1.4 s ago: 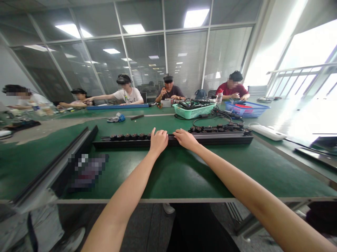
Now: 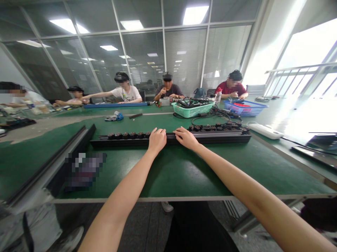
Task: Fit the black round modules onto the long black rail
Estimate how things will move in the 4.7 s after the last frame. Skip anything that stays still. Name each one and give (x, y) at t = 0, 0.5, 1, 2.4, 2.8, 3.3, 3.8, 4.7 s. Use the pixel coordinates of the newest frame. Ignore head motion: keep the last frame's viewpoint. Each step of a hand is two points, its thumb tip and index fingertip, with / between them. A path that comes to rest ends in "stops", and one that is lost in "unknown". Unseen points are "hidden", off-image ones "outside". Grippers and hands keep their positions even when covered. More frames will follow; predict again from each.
right hand: (176, 135)/(171, 134) (177, 135)/(172, 135) (177, 135)/(173, 135) (179, 135)/(175, 134) (178, 134)/(176, 134) (180, 133)/(178, 134) (181, 133)/(181, 133) (182, 133)/(181, 133)

